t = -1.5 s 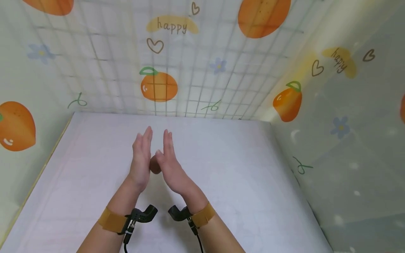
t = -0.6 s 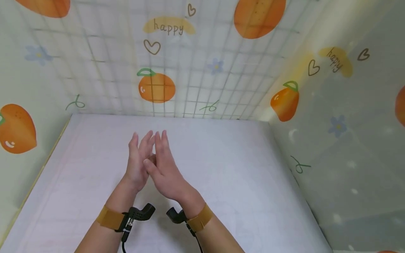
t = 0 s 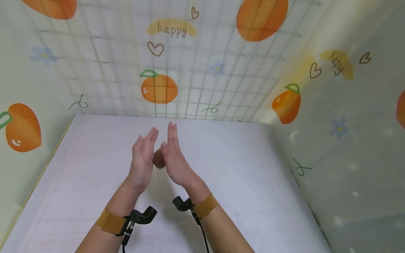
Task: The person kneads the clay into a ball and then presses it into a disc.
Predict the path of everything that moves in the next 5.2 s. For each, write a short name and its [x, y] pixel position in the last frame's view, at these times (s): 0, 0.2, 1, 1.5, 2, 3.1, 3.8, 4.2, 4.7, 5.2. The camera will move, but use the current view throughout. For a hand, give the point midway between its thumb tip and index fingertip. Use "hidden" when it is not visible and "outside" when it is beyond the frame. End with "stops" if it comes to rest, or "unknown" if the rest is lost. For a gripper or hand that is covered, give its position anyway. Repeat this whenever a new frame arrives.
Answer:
brown clay ball: [159, 159] [154, 163] [157, 160] [157, 160] [149, 158] hidden [156, 164] [157, 162] stops
left hand: [164, 132] [162, 132] [161, 130] [169, 136] [157, 132] [167, 137] [160, 134] [170, 138] [162, 137] [169, 140]
right hand: [179, 131] [170, 140] [176, 135] [174, 126] [163, 140] [164, 141] [173, 141] [163, 146] [175, 132] [159, 143]

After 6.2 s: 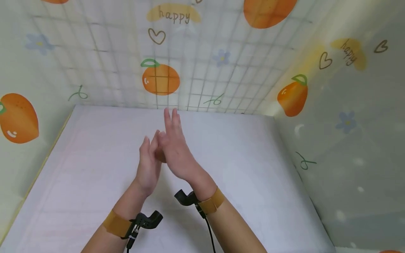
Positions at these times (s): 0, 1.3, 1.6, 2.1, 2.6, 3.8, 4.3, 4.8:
brown clay ball: [161, 155] [156, 162] [157, 162] [160, 161] hidden [158, 162] [154, 165] [157, 162]
right hand: [176, 122] [174, 137] [168, 136] [175, 130] [164, 140] [176, 128] [171, 134] [178, 134]

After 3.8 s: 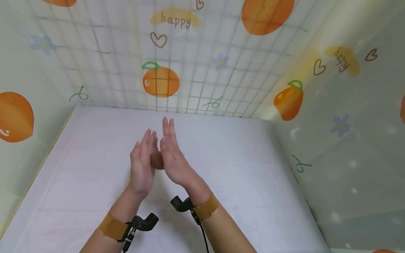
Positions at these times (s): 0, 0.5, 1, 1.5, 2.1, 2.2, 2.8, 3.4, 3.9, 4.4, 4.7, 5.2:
brown clay ball: [158, 160] [154, 164] [157, 161] [167, 160] [159, 161] [161, 161] [158, 163] [166, 160] [163, 159] [158, 158] stops
left hand: [160, 134] [163, 131] [163, 128] [174, 136] [167, 132] [169, 134] [162, 128] [168, 134] [171, 130] [162, 124] [165, 129] [165, 123]
right hand: [176, 128] [171, 133] [178, 134] [183, 124] [175, 130] [175, 127] [175, 137] [180, 127] [177, 128] [178, 133] [175, 126] [178, 133]

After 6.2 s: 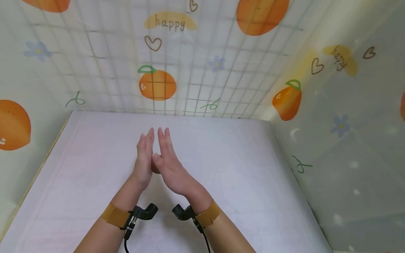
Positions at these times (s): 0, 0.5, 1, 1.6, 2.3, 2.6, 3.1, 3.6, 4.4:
brown clay ball: [156, 167] [168, 164] [163, 163] [157, 162] [157, 162] [150, 161] [162, 160] hidden hidden
left hand: [165, 131] [172, 138] [164, 132] [160, 127] [155, 124] [156, 124] [166, 132] stops
right hand: [172, 139] [182, 129] [168, 140] [175, 137] [174, 137] [162, 143] [176, 130] [166, 137] [166, 137]

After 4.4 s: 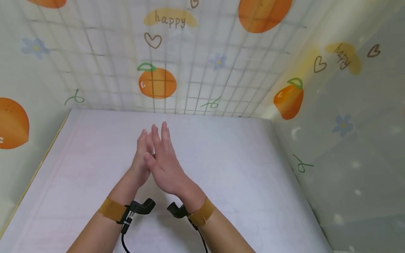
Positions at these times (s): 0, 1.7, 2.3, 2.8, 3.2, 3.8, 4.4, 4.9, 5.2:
brown clay ball: hidden hidden hidden [162, 163] [152, 168] [158, 162] [158, 164] [150, 166] [153, 166]
left hand: [168, 129] [171, 138] [163, 128] [169, 134] [164, 127] [165, 125] [172, 131] [160, 124] [175, 138]
right hand: [166, 136] [165, 132] [164, 141] [178, 129] [169, 140] [178, 132] [172, 126] [170, 139] [169, 131]

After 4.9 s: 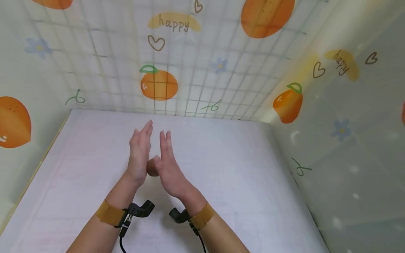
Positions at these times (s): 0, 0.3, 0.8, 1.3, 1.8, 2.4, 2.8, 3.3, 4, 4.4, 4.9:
brown clay ball: [153, 167] [155, 167] [159, 166] [162, 167] [153, 170] [155, 169] [160, 167] [156, 165] [159, 167] [157, 166] [154, 165]
left hand: [163, 126] [177, 140] [168, 130] [171, 135] [159, 128] [161, 129] [173, 131] [162, 122] [166, 129] unknown
right hand: [172, 141] [171, 132] [181, 135] [177, 128] [172, 143] [174, 139] [175, 129] [175, 138] [176, 134] [162, 142] [171, 136]

